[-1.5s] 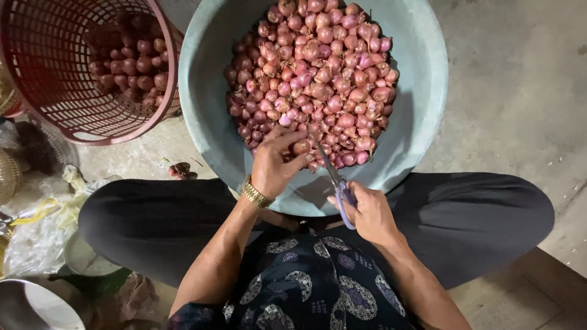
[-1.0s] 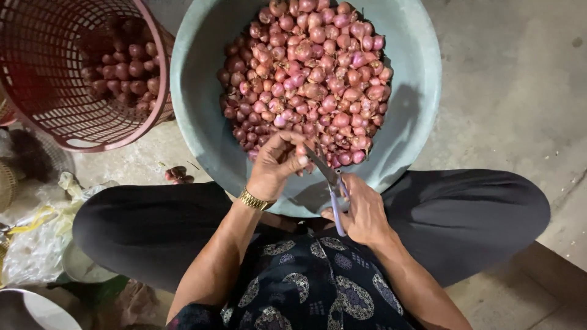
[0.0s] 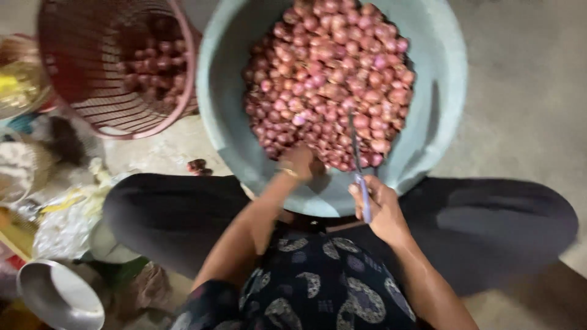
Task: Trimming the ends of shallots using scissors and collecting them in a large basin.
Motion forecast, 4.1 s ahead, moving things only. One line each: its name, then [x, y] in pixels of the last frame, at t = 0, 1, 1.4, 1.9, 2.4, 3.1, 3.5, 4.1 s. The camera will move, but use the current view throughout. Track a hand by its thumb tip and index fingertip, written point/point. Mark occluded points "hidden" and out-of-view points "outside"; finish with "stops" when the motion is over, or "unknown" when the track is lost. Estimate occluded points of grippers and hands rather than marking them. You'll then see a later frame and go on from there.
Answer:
purple-handled scissors: [359, 170] [354, 168] [353, 167] [347, 180] [346, 182] [354, 180] [349, 178] [363, 168]
pink shallot: hidden hidden [312, 126] [322, 151] [322, 153] [325, 146] [323, 152] hidden
left hand: [309, 163]/[305, 157] [325, 159]/[322, 162] [320, 130]/[316, 103] [326, 155]/[325, 136] [324, 150]/[328, 150] [319, 149]/[322, 120] [332, 165]/[328, 135] [276, 116]/[289, 118]
right hand: [353, 188]/[354, 195] [346, 188]/[352, 193] [348, 191]/[350, 192] [340, 213]/[350, 197] [341, 216]/[347, 195] [348, 202]/[356, 198] [335, 207]/[357, 185] [352, 190]/[360, 196]

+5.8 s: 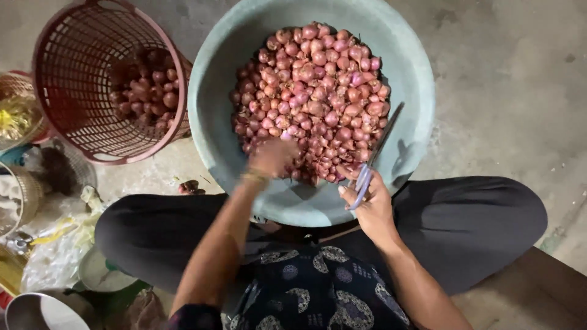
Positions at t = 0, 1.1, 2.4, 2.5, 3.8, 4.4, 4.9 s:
purple-handled scissors: [373, 159] [333, 186] [333, 189] [333, 189] [335, 185] [342, 180] [332, 185]
left hand: [283, 153]/[286, 156] [301, 160]/[302, 138] [306, 161]/[309, 161] [307, 163]/[308, 161] [313, 162]/[307, 155] [245, 123]/[253, 127] [291, 151]/[286, 131]
right hand: [341, 188]/[353, 176] [331, 211]/[335, 202] [322, 214]/[342, 203] [323, 214]/[341, 204] [324, 214]/[341, 200] [337, 200]/[344, 211] [328, 206]/[333, 207]

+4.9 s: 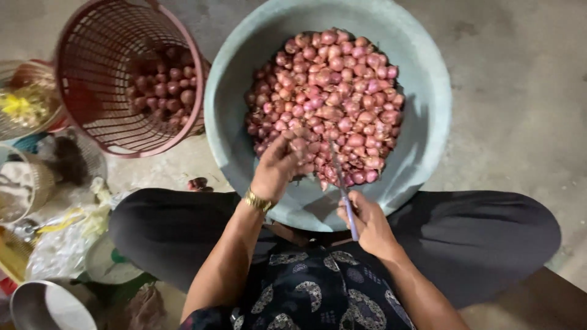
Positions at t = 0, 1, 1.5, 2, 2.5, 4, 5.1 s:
pink shallot: [301, 148] [312, 166] [313, 168] [312, 166] [317, 168] hidden hidden
pink shallot: hidden hidden hidden hidden hidden [314, 157] [317, 174]
left hand: [304, 152]/[299, 132] [322, 178]/[316, 156] [322, 177]/[313, 157] [320, 177]/[311, 153] [317, 163]/[326, 156] [314, 167]/[315, 140] [327, 185]/[320, 181]
right hand: [337, 209]/[342, 209] [333, 219]/[349, 212] [331, 220]/[349, 215] [332, 220]/[348, 216] [343, 209]/[350, 214] [341, 216]/[353, 212] [333, 222]/[354, 216]

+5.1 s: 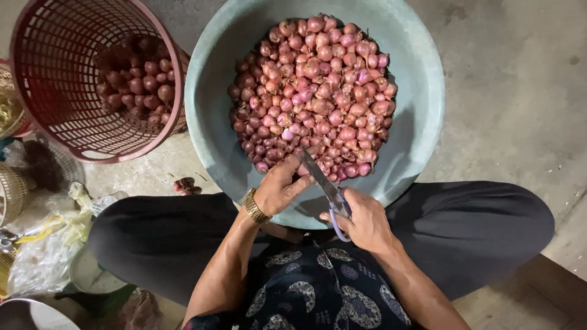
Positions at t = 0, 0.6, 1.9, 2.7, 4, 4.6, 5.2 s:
purple-handled scissors: [329, 191] [329, 187] [333, 176] [381, 159] [453, 104] [453, 119] [425, 132]
large pale blue basin of shallots: [314, 100] [314, 100] [314, 100] [314, 100] [317, 109] [321, 112] [319, 101]
large red plastic basket: [98, 73] [98, 73] [97, 77] [104, 49] stops
left hand: [313, 180]/[307, 176] [318, 175]/[314, 171] [159, 118]/[156, 139] [311, 153]/[306, 152] [233, 132]/[196, 130] [219, 95]/[175, 86] [228, 96]/[183, 74]
right hand: [322, 216]/[343, 209] [323, 215]/[341, 208] [330, 202]/[337, 203] [364, 174]/[363, 185] [434, 111]/[433, 121] [435, 122]/[433, 131] [399, 157]/[396, 159]

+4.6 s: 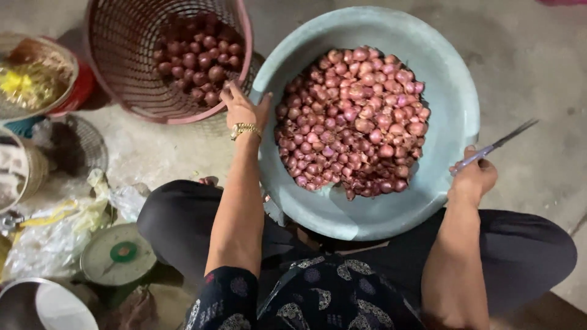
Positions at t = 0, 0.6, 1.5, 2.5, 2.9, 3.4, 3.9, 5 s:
purple-handled scissors: [492, 148] [478, 153] [375, 190] [365, 201] [376, 193] [367, 198] [369, 195] [408, 180]
large pale blue basin of shallots: [363, 124] [362, 114] [373, 115] stops
pink shallot: hidden hidden [340, 151] [353, 177] [345, 169] [347, 158] [346, 165] hidden
left hand: [268, 95]/[229, 81] [277, 97]/[241, 71] [342, 162]/[347, 141] [361, 182]/[353, 180] [345, 153]/[351, 161] [347, 157]/[347, 144] [351, 170]/[345, 159] [336, 165]/[329, 170]
right hand: [473, 148]/[469, 157] [449, 174]/[445, 176] [370, 214]/[371, 209] [360, 222]/[368, 224] [369, 213]/[373, 219] [356, 222]/[373, 207] [359, 218]/[373, 208] [395, 193]/[389, 208]

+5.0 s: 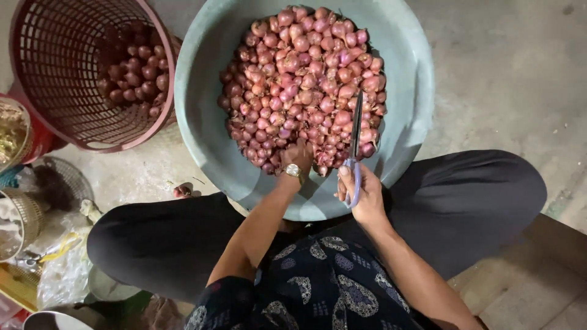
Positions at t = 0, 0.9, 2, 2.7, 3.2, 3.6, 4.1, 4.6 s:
purple-handled scissors: [354, 151] [321, 179] [329, 179] stops
pink shallot: hidden [284, 158] [291, 143] [301, 148] [303, 153] [296, 150] [295, 153] [286, 155]
left hand: [310, 146]/[305, 153] [303, 156]/[293, 137] [293, 149]/[291, 128] [305, 158]/[299, 137] [310, 166]/[298, 146] [306, 161]/[300, 145] [302, 159]/[296, 143] [275, 139]/[298, 150]
right hand: [342, 168]/[343, 184] [314, 208]/[334, 187] [320, 207]/[335, 191] [320, 201]/[336, 196] [320, 204]/[335, 189] [319, 205]/[333, 194] [318, 203]/[333, 199] [320, 206]/[333, 194]

